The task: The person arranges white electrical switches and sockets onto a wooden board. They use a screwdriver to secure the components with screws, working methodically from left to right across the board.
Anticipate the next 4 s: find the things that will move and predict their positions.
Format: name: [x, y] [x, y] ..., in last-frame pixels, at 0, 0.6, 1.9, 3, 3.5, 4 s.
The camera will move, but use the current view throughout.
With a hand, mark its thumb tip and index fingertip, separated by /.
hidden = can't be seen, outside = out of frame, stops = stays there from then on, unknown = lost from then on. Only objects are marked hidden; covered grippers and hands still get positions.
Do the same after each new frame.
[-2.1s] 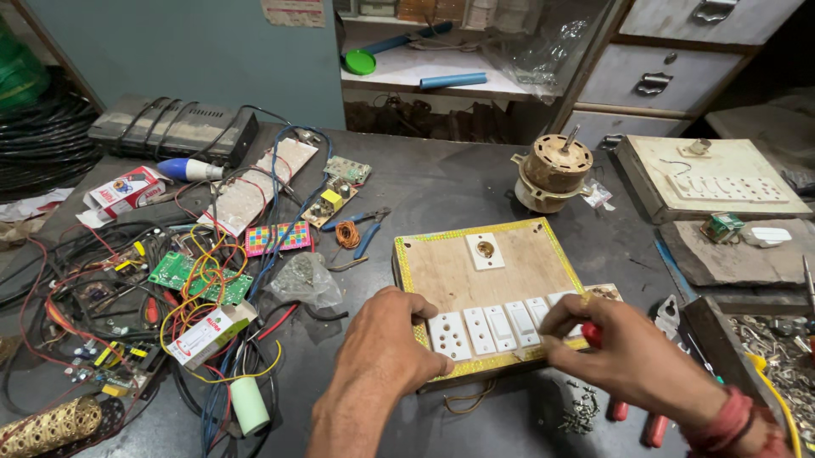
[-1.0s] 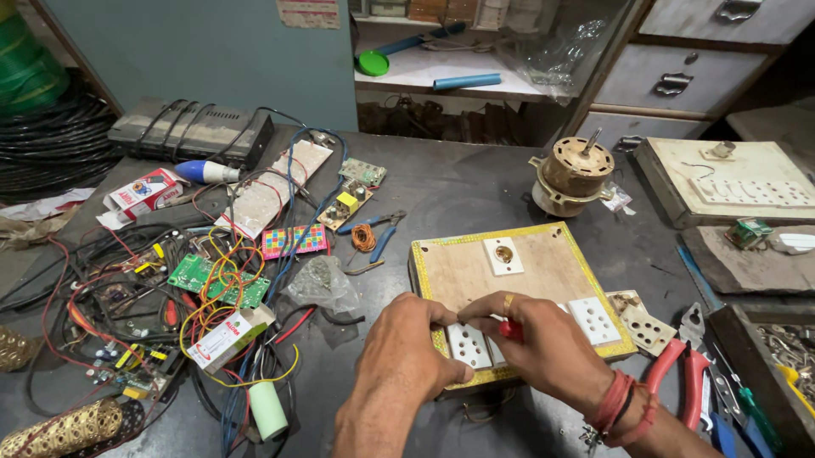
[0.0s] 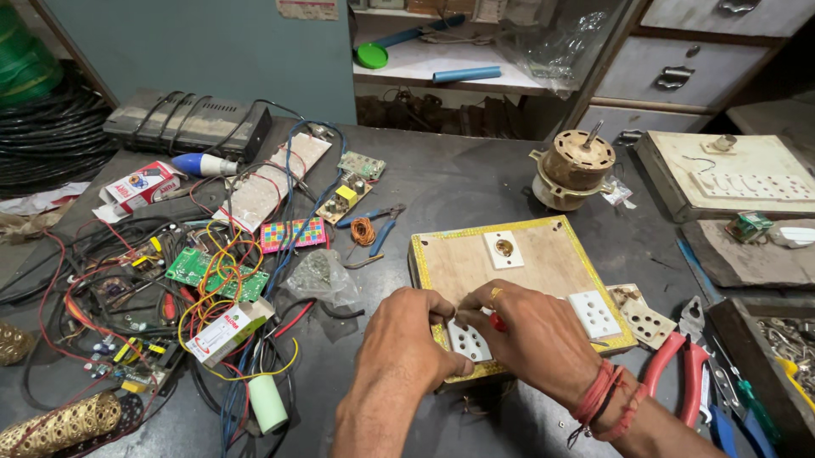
red-handled screwdriver: [497, 322] [518, 318] [507, 282] [491, 285] [478, 290] [480, 287]
right hand: [466, 321]/[468, 312] [475, 320]/[472, 303] [510, 266]/[508, 245] [490, 272]/[490, 249] [473, 289]/[461, 239] [480, 288]/[469, 237]

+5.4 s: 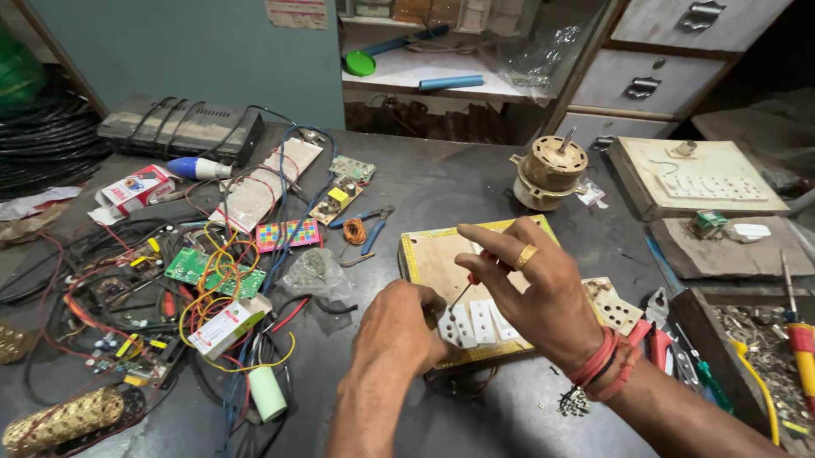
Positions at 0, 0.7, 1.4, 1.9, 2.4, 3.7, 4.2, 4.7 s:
red-handled screwdriver: [474, 277] [472, 278] [470, 274] [459, 277] [468, 275] [464, 281] [463, 279] [458, 270]
right hand: [468, 267]/[461, 222] [471, 270]/[464, 230] [470, 262]/[463, 219] [462, 276]/[444, 232] [467, 268]/[456, 229] [460, 271]/[449, 228] [463, 273]/[445, 229] [446, 272]/[439, 233]

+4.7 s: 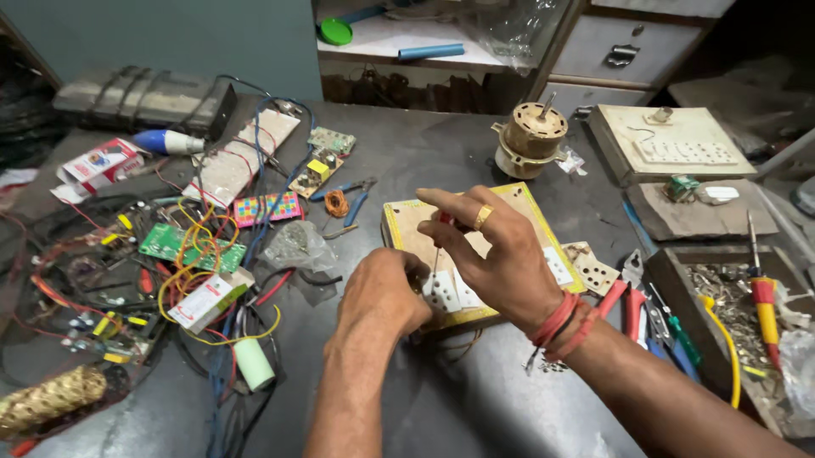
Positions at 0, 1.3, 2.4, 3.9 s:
red-handled screwdriver: [441, 229] [446, 220] [441, 227] [491, 275]
left hand: [423, 307]/[422, 270] [421, 306]/[426, 266] [419, 304]/[423, 264] [441, 320]/[422, 270]
right hand: [428, 232]/[420, 191] [438, 227]/[431, 179] [440, 236]/[427, 184] [495, 280]/[499, 232]

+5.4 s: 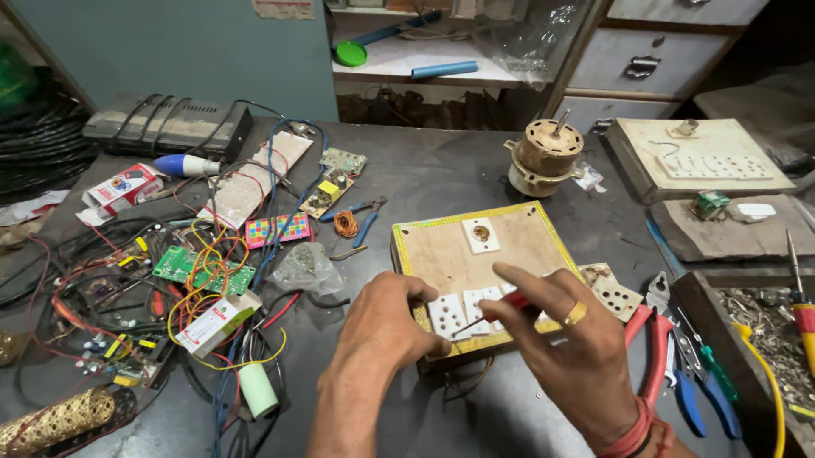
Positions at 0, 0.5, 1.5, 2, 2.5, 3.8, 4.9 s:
red-handled screwdriver: [502, 307] [539, 322] [530, 328] [546, 318] [626, 285] [617, 346] [571, 315]
left hand: [448, 353]/[429, 300] [471, 349]/[460, 279] [474, 342]/[463, 286] [472, 350]/[453, 273] [439, 361]/[404, 256] [446, 334]/[403, 250] [513, 306]/[511, 291]
right hand: [494, 302]/[502, 262] [503, 325]/[496, 294] [491, 330]/[484, 299] [509, 314]/[504, 284] [580, 276]/[600, 264] [591, 371]/[591, 372] [528, 303]/[523, 313]

